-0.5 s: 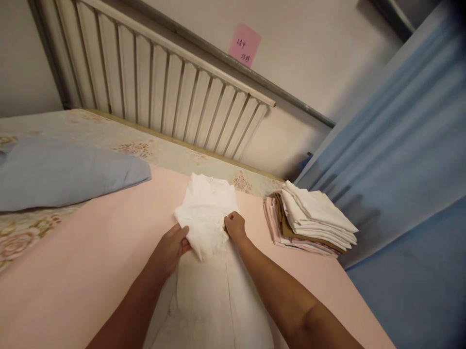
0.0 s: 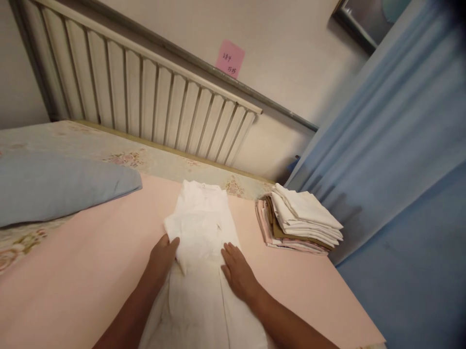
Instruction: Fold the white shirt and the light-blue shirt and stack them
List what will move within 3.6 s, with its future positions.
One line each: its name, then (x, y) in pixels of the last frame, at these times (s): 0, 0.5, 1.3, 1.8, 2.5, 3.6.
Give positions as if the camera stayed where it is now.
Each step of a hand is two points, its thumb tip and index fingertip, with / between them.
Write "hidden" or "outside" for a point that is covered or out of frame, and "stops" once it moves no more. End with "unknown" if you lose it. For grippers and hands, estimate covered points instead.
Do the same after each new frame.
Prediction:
white shirt: (201, 257) (208, 260) (210, 269) (210, 270) (217, 282) (209, 252)
left hand: (181, 239)/(181, 237) (176, 265)/(172, 249) (154, 319)/(147, 304) (143, 331)/(141, 327) outside/(148, 343) (223, 299)/(234, 280)
right hand: (227, 265)/(222, 250) (225, 282)/(222, 261) (242, 305)/(236, 287) (256, 301)/(251, 290) (279, 342)/(267, 315) (234, 244)/(233, 230)

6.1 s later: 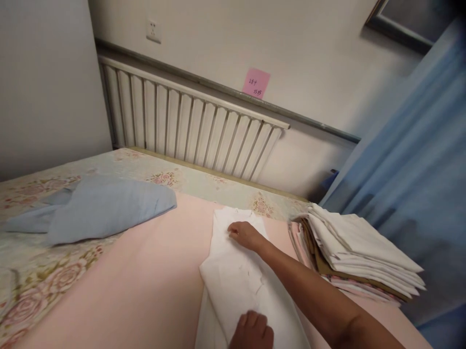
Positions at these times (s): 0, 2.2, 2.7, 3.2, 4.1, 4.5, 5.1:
white shirt: (240, 279) (251, 292) (247, 285) (239, 287) stops
right hand: (233, 233)/(230, 233) (242, 346)/outside (231, 333)/(221, 312) (246, 297)/(243, 289) (248, 274)/(242, 262) (251, 233)/(244, 228) (243, 230)/(238, 231)

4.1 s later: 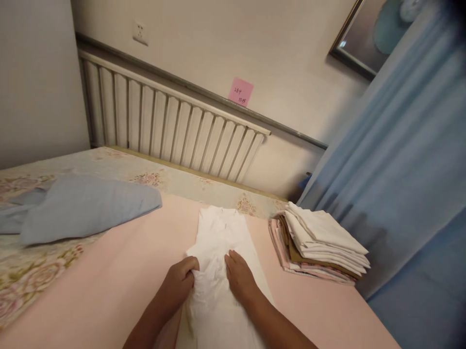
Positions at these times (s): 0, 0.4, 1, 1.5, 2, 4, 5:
white shirt: (217, 273) (221, 275) (220, 277) (217, 275) (214, 274) (230, 290) (230, 290)
left hand: (191, 277)/(191, 280) (189, 278)/(190, 280) (189, 279)/(189, 281) (190, 274)/(189, 277) (187, 263)/(177, 271) (222, 289)/(230, 277) (232, 296)/(237, 278)
right hand: (229, 266)/(225, 257) (234, 229)/(228, 226) (226, 228)/(222, 229) (230, 258)/(224, 247) (229, 264)/(220, 252) (297, 348)/(294, 327) (242, 320)/(240, 291)

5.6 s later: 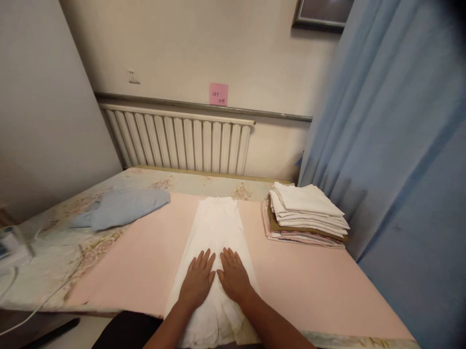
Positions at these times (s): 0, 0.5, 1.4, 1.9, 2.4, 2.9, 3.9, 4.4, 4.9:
right hand: (219, 270)/(220, 253) (230, 289)/(227, 269) (232, 288)/(229, 271) unknown

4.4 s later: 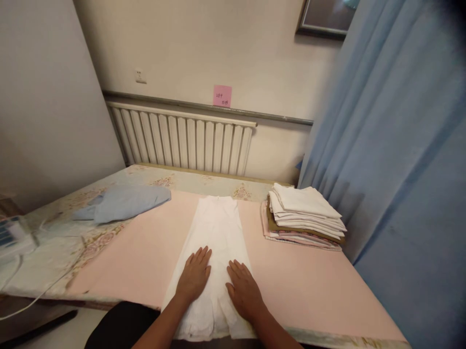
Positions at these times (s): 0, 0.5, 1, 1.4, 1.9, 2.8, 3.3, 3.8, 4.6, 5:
white shirt: (217, 256) (217, 256) (217, 256) (217, 256) (216, 259) (217, 272) (217, 273) (218, 281) (220, 253) (221, 257)
left hand: (208, 266)/(212, 250) (208, 265)/(212, 250) (208, 266)/(212, 250) (184, 261)/(188, 254) (175, 281)/(175, 283) (165, 308)/(175, 289) (175, 303)/(194, 288) (176, 321)/(190, 306) (184, 270)/(188, 267) (181, 276)/(184, 271)
right hand: (230, 284)/(226, 267) (230, 283)/(227, 267) (235, 293)/(230, 275) (263, 268)/(260, 267) unknown

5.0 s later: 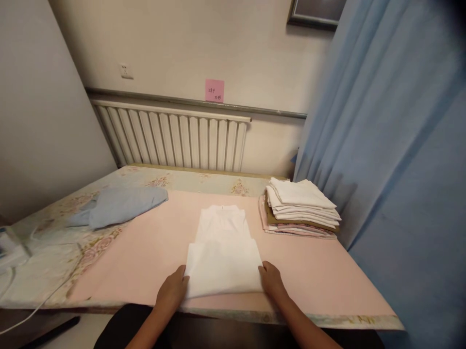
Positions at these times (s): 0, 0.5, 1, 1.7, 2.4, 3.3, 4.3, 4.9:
white shirt: (223, 254) (225, 248) stops
left hand: (185, 275)/(187, 271) (227, 267)/(228, 252) stops

